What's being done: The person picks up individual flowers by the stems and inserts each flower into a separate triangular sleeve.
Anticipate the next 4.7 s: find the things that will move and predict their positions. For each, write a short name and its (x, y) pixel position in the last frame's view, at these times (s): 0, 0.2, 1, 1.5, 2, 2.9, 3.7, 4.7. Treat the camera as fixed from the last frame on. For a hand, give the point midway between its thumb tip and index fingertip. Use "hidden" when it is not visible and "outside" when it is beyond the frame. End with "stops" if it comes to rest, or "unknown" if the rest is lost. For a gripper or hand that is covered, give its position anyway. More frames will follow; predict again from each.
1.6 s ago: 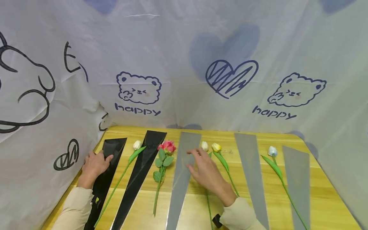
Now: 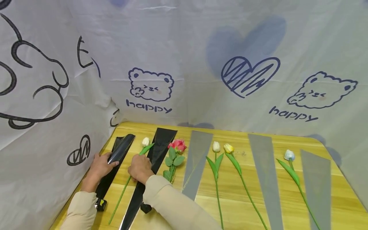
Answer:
white tulip: (136, 165) (139, 162) (196, 133) (234, 132) (249, 143) (248, 141) (291, 134) (237, 140)
black triangular sleeve: (108, 177) (109, 173) (153, 159) (185, 157) (185, 158) (192, 163) (187, 171) (193, 171)
left hand: (116, 155) (115, 154) (157, 139) (185, 138) (186, 137) (189, 146) (200, 152) (208, 153)
right hand: (134, 167) (138, 164) (193, 139) (227, 135) (243, 140) (243, 139) (282, 130) (234, 138)

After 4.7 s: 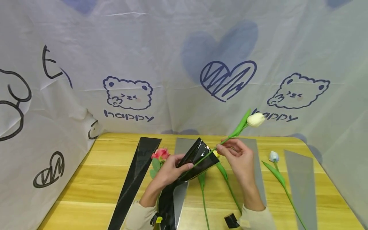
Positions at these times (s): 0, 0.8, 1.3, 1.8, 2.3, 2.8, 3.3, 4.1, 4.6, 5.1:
white tulip: (220, 144) (211, 153) (209, 156) (209, 158) (207, 157) (205, 159) (204, 163) (201, 165) (201, 165) (194, 157)
black triangular sleeve: (175, 182) (178, 182) (180, 182) (182, 181) (183, 181) (183, 181) (185, 183) (187, 183) (187, 183) (187, 176)
left hand: (192, 160) (194, 161) (196, 162) (198, 163) (197, 163) (197, 162) (200, 162) (201, 161) (200, 162) (195, 152)
right hand: (217, 143) (208, 152) (207, 154) (210, 154) (222, 141) (219, 143) (216, 146) (212, 148) (219, 150) (214, 147)

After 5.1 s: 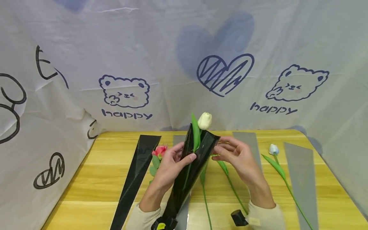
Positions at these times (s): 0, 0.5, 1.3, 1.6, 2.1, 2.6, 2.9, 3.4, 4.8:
white tulip: (193, 153) (199, 151) (204, 149) (204, 150) (205, 150) (207, 153) (206, 155) (197, 158) (200, 152)
black triangular sleeve: (187, 173) (194, 171) (198, 168) (196, 169) (195, 169) (200, 172) (201, 175) (191, 178) (193, 167)
left hand: (194, 148) (195, 146) (191, 143) (193, 144) (190, 145) (194, 147) (197, 148) (195, 148) (184, 141)
right hand: (212, 143) (216, 141) (224, 136) (226, 134) (220, 130) (216, 133) (213, 136) (216, 142) (204, 156)

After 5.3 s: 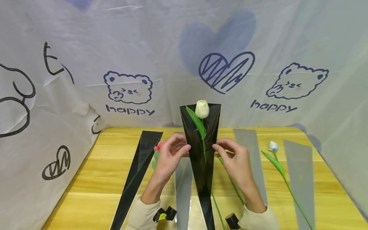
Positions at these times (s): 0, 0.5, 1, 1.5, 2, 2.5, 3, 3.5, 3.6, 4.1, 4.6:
white tulip: (204, 143) (200, 144) (199, 147) (199, 144) (140, 135) (114, 150) (115, 160) stops
black triangular sleeve: (202, 155) (201, 147) (200, 145) (201, 143) (144, 142) (112, 169) (107, 177) (109, 175) (109, 171) stops
pink rose: (156, 162) (156, 162) (156, 162) (156, 162) (156, 162) (156, 162) (158, 171) (157, 172) (161, 170) (177, 160) (206, 137)
black triangular sleeve: (137, 172) (137, 172) (137, 172) (137, 172) (137, 172) (137, 172) (137, 172) (137, 172) (137, 172) (144, 166) (144, 165)
left hand: (188, 143) (186, 135) (189, 138) (196, 140) (142, 134) (118, 151) (112, 159) (125, 148) (133, 147) (147, 147) (148, 145)
right hand: (210, 144) (213, 139) (213, 139) (214, 137) (205, 140) (176, 163) (155, 179) (154, 179) (158, 179) (173, 172) (197, 151)

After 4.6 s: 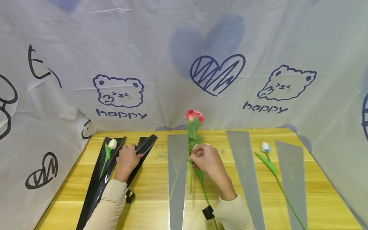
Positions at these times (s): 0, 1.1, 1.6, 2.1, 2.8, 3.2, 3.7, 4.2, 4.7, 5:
pink rose: (192, 146) (215, 133) (209, 133) (208, 128) (210, 123) (222, 118) (216, 117) (199, 121) (189, 128) (190, 131)
black triangular sleeve: (132, 172) (163, 173) (163, 172) (160, 169) (150, 169) (152, 169) (153, 170) (155, 170) (157, 170) (159, 170)
left hand: (141, 148) (165, 151) (166, 148) (169, 144) (168, 150) (171, 153) (176, 152) (180, 152) (183, 152) (185, 154)
right hand: (190, 153) (211, 143) (210, 142) (212, 138) (215, 131) (222, 125) (217, 126) (203, 132) (196, 137) (196, 139)

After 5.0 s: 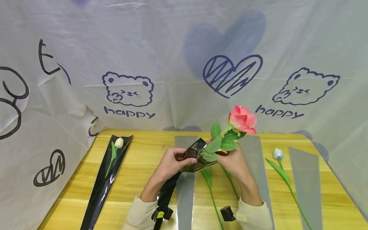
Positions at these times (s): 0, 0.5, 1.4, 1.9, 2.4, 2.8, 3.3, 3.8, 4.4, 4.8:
pink rose: (217, 141) (208, 134) (217, 140) (210, 144) (203, 150) (210, 148) (210, 151) (203, 146) (197, 145) (204, 149)
black triangular sleeve: (173, 178) (168, 176) (184, 157) (177, 178) (175, 179) (176, 179) (180, 178) (180, 176) (183, 179) (179, 181)
left hand: (195, 158) (187, 149) (193, 154) (196, 155) (197, 151) (199, 159) (201, 161) (195, 157) (195, 156) (196, 162)
right hand: (207, 143) (222, 135) (223, 129) (214, 136) (206, 143) (214, 139) (215, 143) (224, 136) (224, 130) (225, 131)

